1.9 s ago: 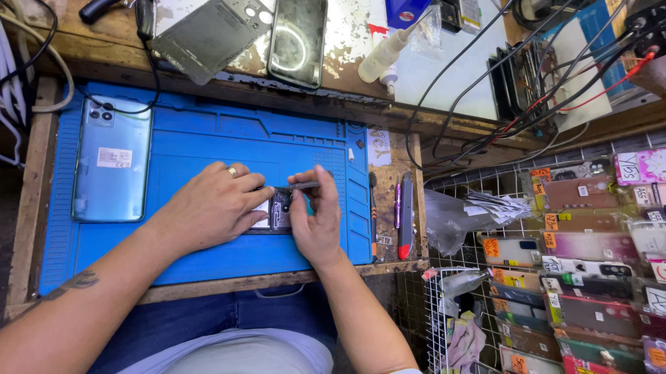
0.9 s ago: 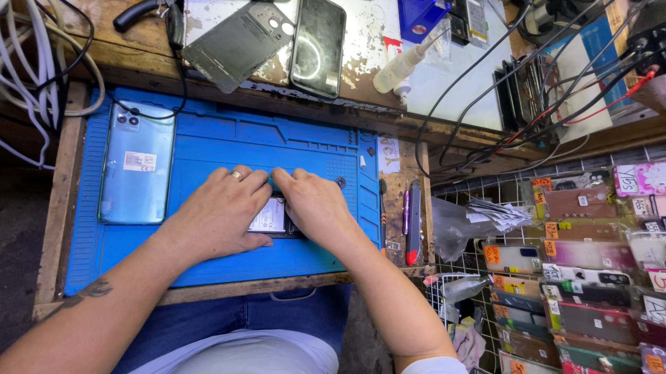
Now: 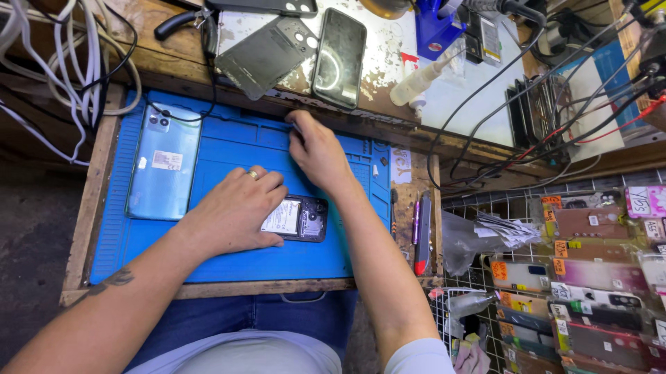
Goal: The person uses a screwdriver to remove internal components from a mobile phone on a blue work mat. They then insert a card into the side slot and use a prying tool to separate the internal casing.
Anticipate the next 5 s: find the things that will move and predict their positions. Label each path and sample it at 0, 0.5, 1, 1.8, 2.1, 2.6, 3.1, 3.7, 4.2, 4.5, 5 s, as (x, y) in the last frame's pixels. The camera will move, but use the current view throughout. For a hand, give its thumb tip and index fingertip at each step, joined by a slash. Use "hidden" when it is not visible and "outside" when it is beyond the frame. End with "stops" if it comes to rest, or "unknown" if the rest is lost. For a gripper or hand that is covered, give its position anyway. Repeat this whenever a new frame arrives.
slim gray precision screwdriver: (297, 128) (348, 195) (338, 196) (321, 197) (362, 189) (343, 193) (340, 195) (344, 193) (346, 190) stops
right hand: (291, 134)/(289, 116) (337, 196)/(337, 176) (315, 200)/(309, 181) (314, 195)/(309, 178) (360, 187)/(368, 167) (341, 190)/(351, 178) (325, 201)/(343, 178) (337, 200)/(364, 176) (337, 193)/(362, 170) (331, 190)/(364, 168) (334, 187)/(367, 169)

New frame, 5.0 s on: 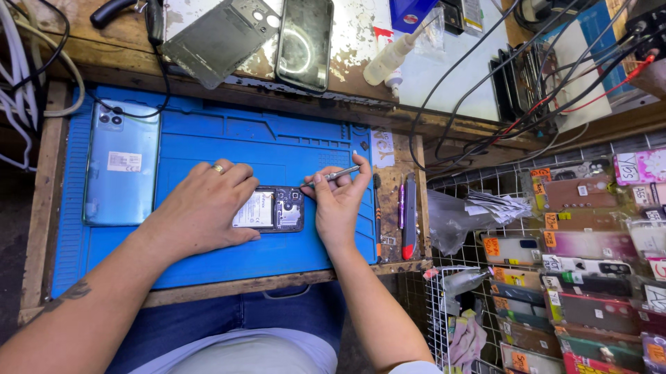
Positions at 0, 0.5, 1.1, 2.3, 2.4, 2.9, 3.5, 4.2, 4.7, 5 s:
slim gray precision screwdriver: (332, 176) (327, 177) (326, 180) (314, 221) (314, 221) (312, 222) (308, 223) (321, 223) (325, 223) (327, 222)
left hand: (252, 239)/(256, 187) (252, 239)/(256, 187) (251, 240)/(257, 186) (250, 238)/(255, 184) (251, 238)/(256, 183) (250, 238)/(256, 182) (250, 239)/(257, 182) (256, 241)/(266, 175) (280, 222)/(279, 216) (282, 223)/(279, 219)
right hand: (317, 176)/(350, 154) (310, 177)/(341, 155) (310, 181)/(341, 160) (302, 225)/(329, 205) (301, 226)/(328, 206) (303, 226)/(327, 207) (298, 228)/(308, 214) (317, 228)/(342, 208) (323, 230)/(348, 210) (324, 228)/(349, 209)

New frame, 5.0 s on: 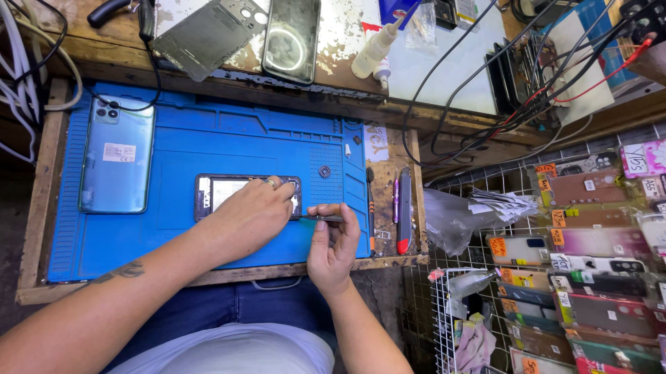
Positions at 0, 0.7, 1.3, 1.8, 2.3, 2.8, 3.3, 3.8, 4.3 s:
slim gray precision screwdriver: (322, 217) (324, 216) (326, 213) (329, 214) (303, 200) (271, 185) (266, 187) (267, 185) (258, 185)
opened black phone with exposed battery: (248, 197) (248, 198) (248, 198) (248, 198) (271, 197) (281, 199) stops
left hand: (279, 219)/(276, 215) (269, 203)/(267, 194) (241, 113)/(233, 111) (209, 171)/(203, 154) (242, 226)/(239, 175) (251, 232)/(245, 179) stops
right hand: (319, 224)/(343, 204) (320, 222)/(343, 201) (322, 220)/(344, 197) (324, 221)/(347, 199) (292, 209)/(317, 183) (268, 190)/(282, 164) (260, 191)/(267, 169) (262, 189)/(272, 166) (257, 190)/(255, 171)

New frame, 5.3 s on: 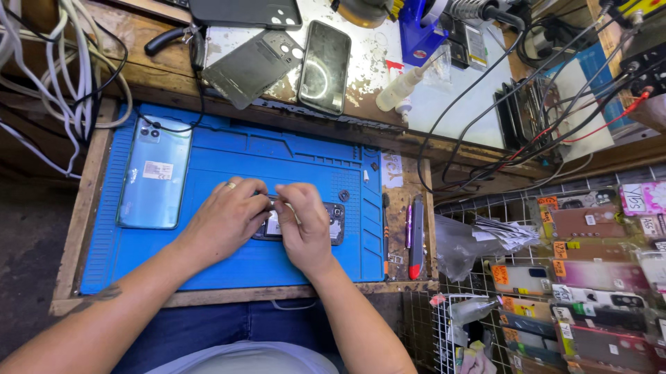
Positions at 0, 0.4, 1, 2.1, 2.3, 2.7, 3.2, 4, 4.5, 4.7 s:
slim gray precision screwdriver: (280, 199) (277, 202) (278, 196) (322, 192) (318, 193) (312, 192) (293, 197) (279, 208) (274, 197) (270, 198)
left hand: (266, 218)/(271, 202) (264, 218)/(263, 208) (265, 217)/(268, 199) (258, 206)/(257, 201) (262, 214)/(261, 205) (252, 149)/(247, 149) (247, 222)/(250, 187) (257, 246)/(260, 191) stops
right hand: (277, 202)/(279, 186) (271, 206)/(278, 188) (273, 205)/(277, 181) (319, 196)/(335, 173) (314, 198)/(328, 174) (310, 195)/(323, 172) (289, 202)/(304, 178) (271, 208)/(277, 196) (273, 200)/(268, 183) (273, 203)/(270, 182)

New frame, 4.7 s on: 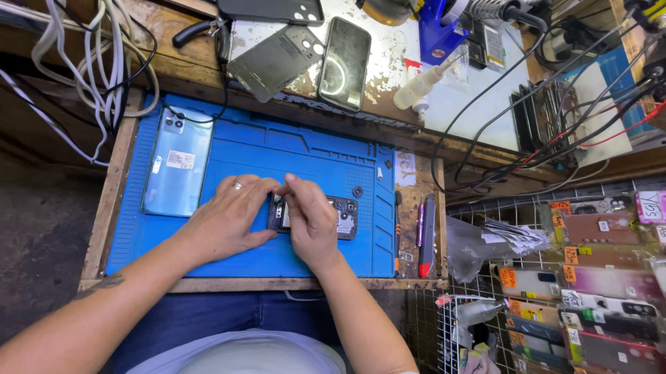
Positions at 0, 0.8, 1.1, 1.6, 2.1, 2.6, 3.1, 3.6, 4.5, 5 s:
slim gray precision screwdriver: (284, 192) (286, 191) (289, 189) (291, 191) (296, 195) (320, 191) (324, 187) (323, 187) (295, 187) (289, 192)
left hand: (272, 236)/(277, 187) (267, 238)/(271, 178) (268, 236)/(272, 178) (267, 236)/(272, 178) (267, 238)/(272, 178) (272, 208)/(271, 201) (272, 203)/(265, 200) (267, 199)/(263, 198) (261, 192)/(258, 188) (267, 204)/(270, 193)
right hand: (286, 197)/(285, 176) (285, 195)/(290, 172) (290, 194)/(295, 165) (289, 196)/(296, 170) (287, 200)/(299, 173) (309, 199)/(336, 169) (313, 195)/(342, 166) (314, 194)/(344, 164) (287, 195)/(309, 168) (279, 199)/(295, 177)

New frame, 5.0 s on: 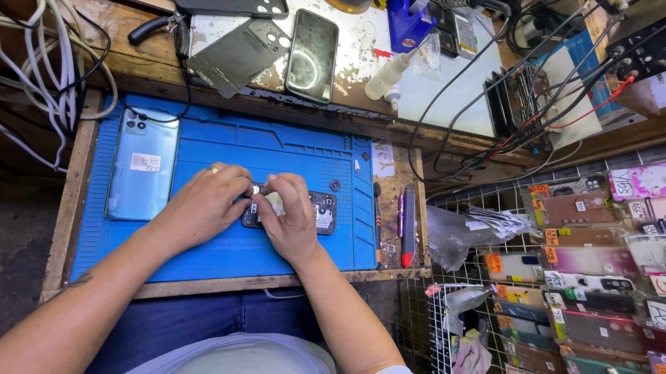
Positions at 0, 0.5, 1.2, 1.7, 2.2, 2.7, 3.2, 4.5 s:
slim gray precision screwdriver: (266, 190) (261, 191) (300, 182) (306, 180) (303, 180) (301, 179) (297, 183) (293, 193)
left hand: (247, 204)/(249, 192) (248, 205)/(248, 195) (244, 192)/(240, 191) (255, 125)/(252, 125) (248, 149)/(253, 143) (243, 152)/(244, 152) (248, 219)/(251, 182) (248, 240)/(252, 181)
right hand: (258, 197)/(271, 174) (254, 201)/(263, 175) (287, 190)/(316, 164) (296, 184)/(325, 161) (293, 184)/(321, 158) (292, 184)/(319, 158) (288, 192)/(316, 164) (287, 201)/(310, 175)

